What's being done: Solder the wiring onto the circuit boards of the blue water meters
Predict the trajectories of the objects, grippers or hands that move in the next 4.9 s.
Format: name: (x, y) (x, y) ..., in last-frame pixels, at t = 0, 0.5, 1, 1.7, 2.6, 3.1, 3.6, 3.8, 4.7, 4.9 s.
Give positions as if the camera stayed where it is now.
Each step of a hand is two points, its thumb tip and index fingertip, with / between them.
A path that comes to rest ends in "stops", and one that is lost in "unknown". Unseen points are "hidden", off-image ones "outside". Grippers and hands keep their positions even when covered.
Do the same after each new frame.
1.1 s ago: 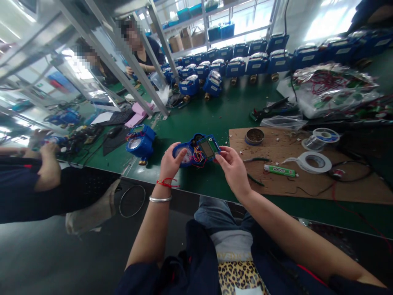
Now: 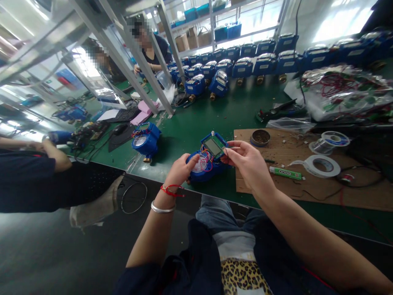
blue water meter body: (203, 164) (207, 164) (218, 170) (215, 169) (214, 162) stops
LCD circuit board in blue holder: (214, 146) (225, 152) (239, 199) (221, 202) (223, 193) stops
dark-handled cutting pliers: (258, 164) (258, 164) (258, 164) (258, 164) (255, 141) (227, 137) hidden hidden (258, 138) (254, 158)
left hand: (199, 156)/(195, 163) (202, 160)/(196, 166) (210, 170)/(203, 164) (206, 163)/(200, 161) (206, 156)/(202, 152) (205, 156)/(202, 153) (204, 154)/(202, 152) (204, 155)/(202, 152) stops
right hand: (224, 148)/(226, 145) (233, 158)/(233, 154) (247, 209)/(250, 195) (246, 205)/(235, 195) (262, 152)/(262, 139) (226, 138)/(232, 139) (212, 142)/(226, 144) (214, 136)/(226, 138) (254, 144)/(256, 131) (251, 162)/(255, 152)

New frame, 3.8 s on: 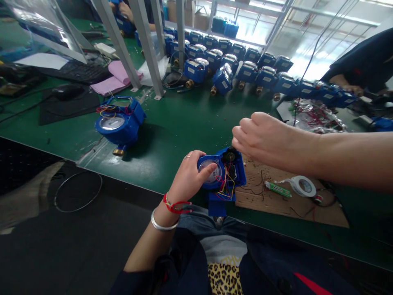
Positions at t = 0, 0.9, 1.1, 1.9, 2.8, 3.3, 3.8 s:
dark-handled cutting pliers: hidden (264, 153) (252, 170) stops
green battery with wires: (230, 156) (230, 156) (230, 156) (230, 156) (230, 156) (235, 165) (241, 170)
left hand: (216, 164)/(208, 158) (218, 168)/(210, 160) (218, 169)/(210, 160) (221, 178)/(211, 164) (239, 176)/(222, 161) (236, 172)/(223, 166) (240, 174)/(225, 167)
right hand: (237, 146)/(246, 150) (268, 161)/(270, 147) (255, 177)/(257, 165) (239, 175)/(235, 180) (245, 169)/(244, 170) (244, 181)/(237, 190) (254, 189)/(242, 194)

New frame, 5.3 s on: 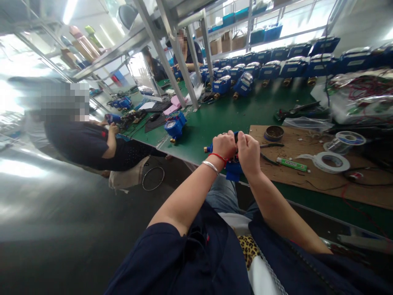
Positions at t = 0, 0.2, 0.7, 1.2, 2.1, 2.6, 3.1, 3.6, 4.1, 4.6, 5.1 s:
blue water meter body: (230, 151) (235, 148) (234, 141) (228, 140) stops
green battery with wires: hidden (257, 143) (277, 166) (274, 169) (259, 160) (260, 160) (259, 162) (251, 161) (236, 153) (219, 142) (201, 132)
left hand: (237, 138)/(231, 138) (236, 135)/(228, 135) (240, 133)/(242, 122) (284, 181)/(275, 169) (262, 155)/(268, 149) (261, 155)/(268, 145) (254, 159)/(264, 148) (251, 154)/(258, 150) (233, 148)/(240, 141) (218, 145)/(219, 131) (206, 135)/(203, 129)
right hand: (241, 132)/(240, 146) (237, 141)/(237, 159) (322, 120)/(326, 145) (315, 130)/(320, 146) (264, 151)/(261, 151) (264, 149)/(260, 147) (261, 149)/(256, 148) (264, 146)/(256, 146) (267, 145)/(261, 147) (258, 147)/(254, 148) (238, 138)/(237, 137)

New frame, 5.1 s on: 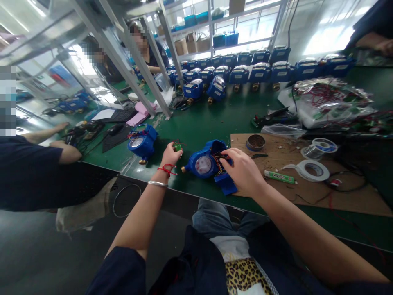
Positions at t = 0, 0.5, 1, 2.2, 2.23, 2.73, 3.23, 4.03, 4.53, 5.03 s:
blue water meter body: (209, 161) (207, 161) (207, 161) (212, 160) (212, 160) (213, 160) (216, 155) (210, 157) stops
LCD circuit board in blue holder: (227, 184) (227, 184) (227, 184) (227, 184) (227, 184) (227, 184) (245, 148) (247, 161) (244, 167) (234, 174)
green battery with wires: (177, 147) (182, 149) hidden (185, 150) stops
red and white battery with wires: hidden hidden hidden hidden hidden hidden (262, 136) (287, 140) (297, 161) (224, 220)
left hand: (183, 152)/(179, 145) (184, 152)/(182, 147) (190, 148)/(191, 143) (221, 164)/(208, 147) (221, 164)/(208, 146) (221, 166)/(209, 147) (223, 157)/(207, 144) (241, 165)/(243, 163) (236, 172)/(244, 164) (237, 189)/(238, 189)
right hand: (223, 159)/(222, 156) (215, 154)/(217, 158) (217, 151)/(217, 156) (217, 151)/(218, 153) (217, 151)/(219, 154) (220, 152)/(229, 159) (281, 124)/(286, 142) (318, 135)/(316, 153) (329, 157)/(320, 174) (239, 242)/(235, 238)

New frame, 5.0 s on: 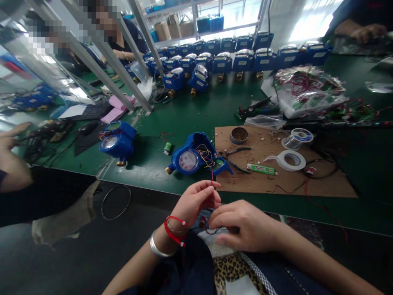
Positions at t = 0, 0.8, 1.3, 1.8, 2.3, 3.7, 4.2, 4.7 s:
dark-handled cutting pliers: (234, 158) (232, 158) (222, 194) (219, 191) (219, 189) (244, 162) stops
green battery with wires: (168, 148) (168, 148) (168, 148) (168, 148) (168, 148) (168, 148) (168, 148) (158, 128)
red and white battery with wires: (203, 221) hidden hidden hidden hidden (268, 232) (285, 232) (288, 225)
left hand: (216, 187)/(219, 187) (203, 192)/(208, 191) stops
right hand: (215, 244)/(214, 239) (237, 165)/(234, 151) (238, 209)/(223, 206) (227, 202)/(218, 202) (225, 200)/(217, 199) (249, 196)/(232, 204) (262, 193)/(251, 200) (267, 182)/(252, 189)

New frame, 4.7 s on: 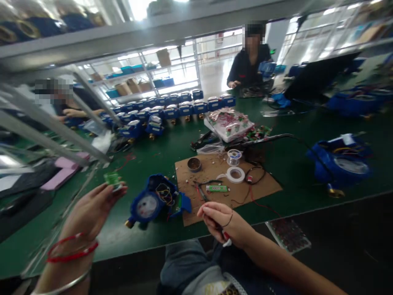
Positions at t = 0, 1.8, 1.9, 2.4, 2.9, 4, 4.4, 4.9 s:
blue water meter body: (155, 201) (155, 201) (155, 201) (155, 201) (154, 198) (155, 211) stops
LCD circuit board in blue holder: (181, 205) (181, 205) (181, 205) (181, 205) (181, 205) (159, 198) (158, 199) (159, 194)
left hand: (114, 183)/(121, 185) (160, 232)/(163, 227) (161, 231)/(164, 227) (165, 228)/(165, 221) (146, 204)/(135, 193) (147, 206)/(153, 200) (146, 204)/(152, 200) (146, 203)/(152, 199)
right hand: (203, 207)/(199, 216) (210, 196)/(207, 190) (200, 201)/(198, 196) (197, 203)/(195, 195) (182, 216)/(184, 194) (162, 212)/(154, 184) (163, 214)/(155, 187) (166, 207)/(156, 183)

